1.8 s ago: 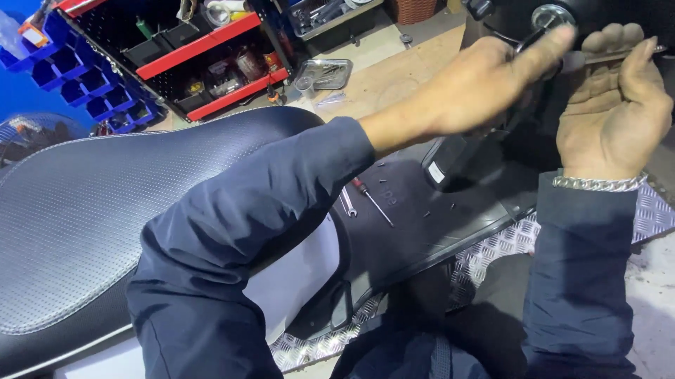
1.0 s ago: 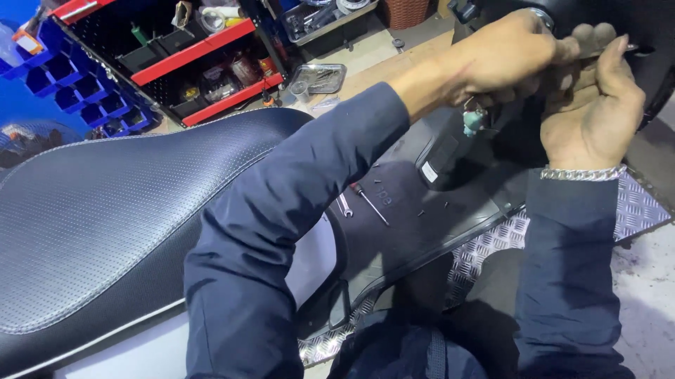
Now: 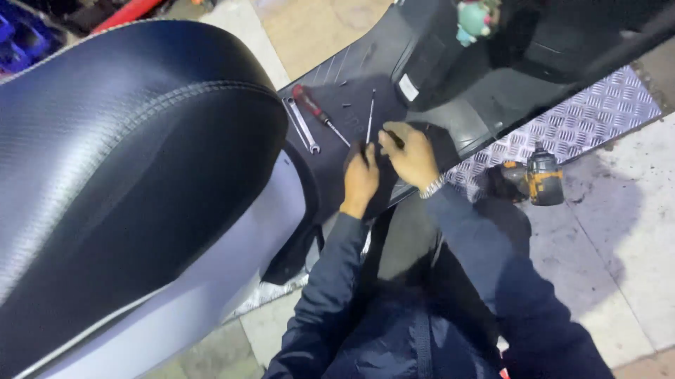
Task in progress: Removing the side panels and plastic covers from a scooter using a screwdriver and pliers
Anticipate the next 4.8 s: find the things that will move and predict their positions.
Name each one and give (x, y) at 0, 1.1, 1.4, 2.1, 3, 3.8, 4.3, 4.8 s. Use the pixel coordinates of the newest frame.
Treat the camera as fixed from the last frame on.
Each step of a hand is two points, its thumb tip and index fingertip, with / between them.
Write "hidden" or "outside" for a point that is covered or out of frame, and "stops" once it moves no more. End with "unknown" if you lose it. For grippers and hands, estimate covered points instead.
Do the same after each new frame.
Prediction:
red-handled screwdriver: (314, 109) (314, 109) (314, 109) outside outside outside outside outside
silver bit with socket adapter: (370, 124) (400, 110) (400, 110) (400, 110) (400, 110) (400, 110) (400, 110) hidden
left hand: (371, 138)/(362, 136) outside (224, 350)/(232, 357) unknown
right hand: (382, 125)/(387, 122) (385, 185)/(388, 176) (372, 163)/(373, 157) unknown

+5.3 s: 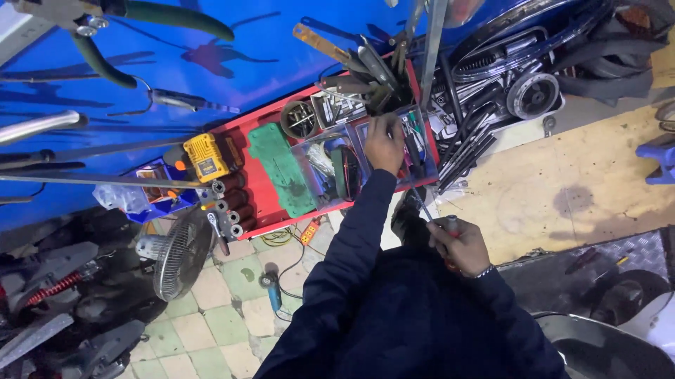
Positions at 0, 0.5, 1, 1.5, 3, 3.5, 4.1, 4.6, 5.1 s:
red-handled screwdriver: (445, 230) (437, 225) (435, 222) (431, 221) (406, 156) (364, 88) (372, 152) (366, 193) (350, 214)
long dark bit with purple band: hidden hidden hidden (336, 101) hidden hidden (297, 152) (259, 216) (225, 238)
small black bit adapter: hidden hidden hidden hidden hidden hidden hidden (270, 233) (235, 259)
left hand: (399, 119)/(394, 118) (368, 85)/(350, 88) (390, 106)/(376, 102) (383, 127)/(380, 112) (354, 72)/(356, 72) (341, 59)/(344, 53) (268, 148)/(263, 152) (247, 212)/(260, 208) (226, 237)/(238, 236)
right hand: (431, 224)/(427, 229) (423, 221)/(421, 224) (419, 220)/(416, 222) (404, 218)/(403, 220) (405, 153)/(411, 150) (380, 93)/(368, 74) (349, 166)/(348, 145) (284, 224)/(292, 208) (262, 243)/(265, 233)

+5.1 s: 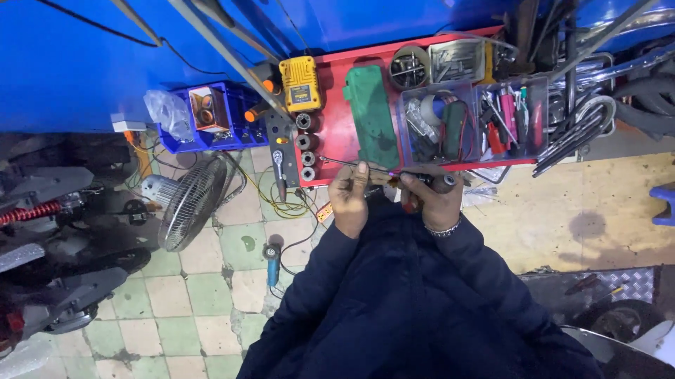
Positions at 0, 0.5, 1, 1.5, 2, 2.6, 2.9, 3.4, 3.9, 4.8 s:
red-handled screwdriver: (443, 183) (398, 209) (386, 151) (389, 160) (381, 181) (384, 219) (393, 223) (394, 225) (382, 217) (376, 217)
long dark bit with purple band: (359, 165) (328, 188) (297, 169) (294, 169) (326, 169) (342, 177) (354, 172) (362, 174) (340, 170) (329, 169)
small black bit adapter: (415, 177) (375, 198) (382, 158) (389, 126) stops
left hand: (366, 163)/(375, 167) (319, 179)/(335, 188) (286, 167)/(302, 168) (291, 168)/(305, 168) (338, 170)/(341, 174) (353, 180)/(353, 192) (364, 178)/(363, 187) (370, 182)/(366, 190) (352, 174)/(354, 186) (338, 169)/(347, 183)
right hand: (402, 178)/(405, 169) (360, 199)/(367, 192) (370, 153)/(375, 148) (376, 165)/(378, 149) (371, 187)/(372, 164) (382, 213)/(370, 214) (391, 212)/(380, 210) (389, 212)/(377, 213) (379, 210)/(366, 217) (373, 210)/(361, 217)

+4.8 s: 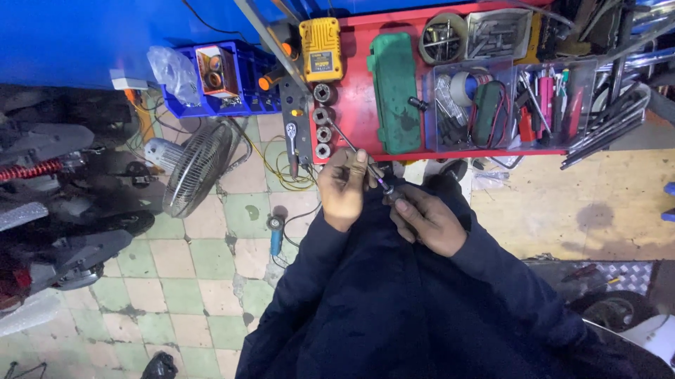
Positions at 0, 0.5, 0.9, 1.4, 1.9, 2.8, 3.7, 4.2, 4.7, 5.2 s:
red-handled screwdriver: (401, 205) (406, 197) (431, 214) (475, 232) (512, 226) (601, 229) (637, 228) (571, 298) (480, 375) outside
long dark bit with purple band: (354, 151) (366, 147) (393, 170) (482, 169) (535, 164) (622, 173) (664, 158) (591, 239) (530, 336) outside
small black bit adapter: (418, 103) (418, 103) (418, 103) (418, 106) (489, 97) hidden hidden hidden hidden hidden
left hand: (365, 152)/(373, 167) (375, 148)/(379, 166) (393, 144)/(395, 160) (414, 108)/(416, 97) (505, 104)/(492, 93) (520, 119)/(504, 116) (671, 42)/(644, 60) (642, 207)/(646, 194) (576, 317)/(570, 314) outside
right hand: (399, 198)/(383, 204) (403, 193)/(389, 184) (421, 198)/(410, 185) (480, 208)/(469, 198) (521, 205)/(513, 196) (609, 207)/(599, 197) (648, 213)/(640, 187) (577, 308)/(566, 274) outside/(474, 370) outside

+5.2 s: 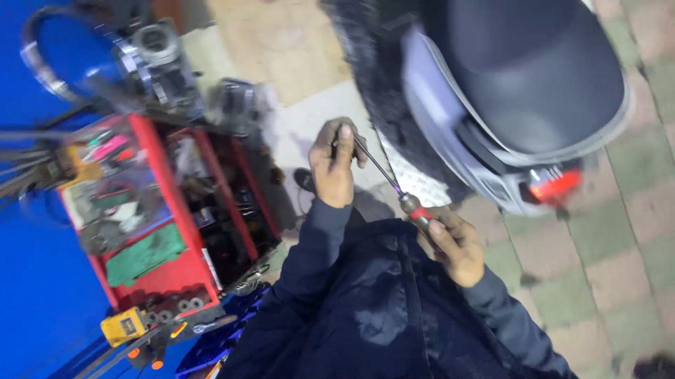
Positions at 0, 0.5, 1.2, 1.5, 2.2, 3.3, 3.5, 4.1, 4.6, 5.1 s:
red-handled screwdriver: (421, 218) (636, 327) outside outside outside outside outside outside outside outside
long dark bit with purple band: (374, 163) (663, 247) outside outside outside outside outside outside outside outside
left hand: (347, 125)/(357, 127) outside outside outside outside outside outside outside outside outside
right hand: (439, 222)/(418, 215) (650, 342)/(621, 318) outside outside outside outside outside outside outside outside

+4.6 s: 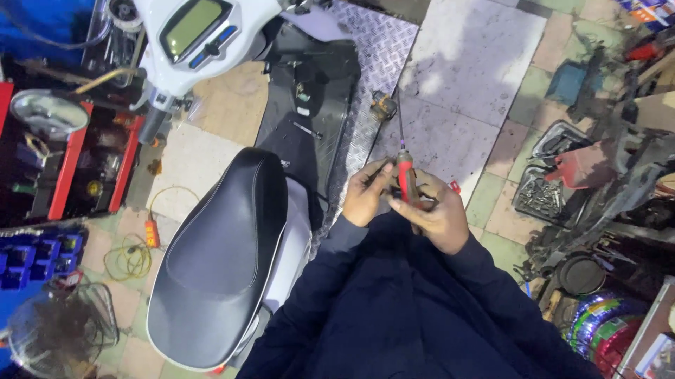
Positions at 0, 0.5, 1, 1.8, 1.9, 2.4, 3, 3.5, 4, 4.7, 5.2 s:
red-handled screwdriver: (406, 179) (391, 240) (379, 244) (352, 126) (337, 121) (329, 112) (369, 103) (388, 63) (383, 37) (386, 34) (363, 50)
long dark bit with purple band: (401, 121) (363, 185) (352, 196) (315, 126) (313, 122) (306, 108) hidden hidden (370, 57) (368, 62) (349, 74)
left hand: (393, 168)/(394, 163) (385, 206)/(383, 205) (371, 216)/(373, 213) (292, 139)/(288, 140) (290, 136)/(280, 132) (280, 127)/(277, 124) (360, 122)/(365, 121) (378, 80)/(377, 82) (358, 74)/(359, 72) (355, 79)/(356, 80) (340, 91)/(341, 88)
right hand: (389, 204)/(404, 174) (389, 234)/(384, 239) (378, 242)/(376, 252) (350, 132)/(354, 128) (334, 125)/(336, 119) (327, 120)/(330, 117) (373, 107)/(366, 107) (395, 67)/(380, 71) (386, 35)/(375, 43) (381, 35)/(379, 47) (366, 52)/(359, 53)

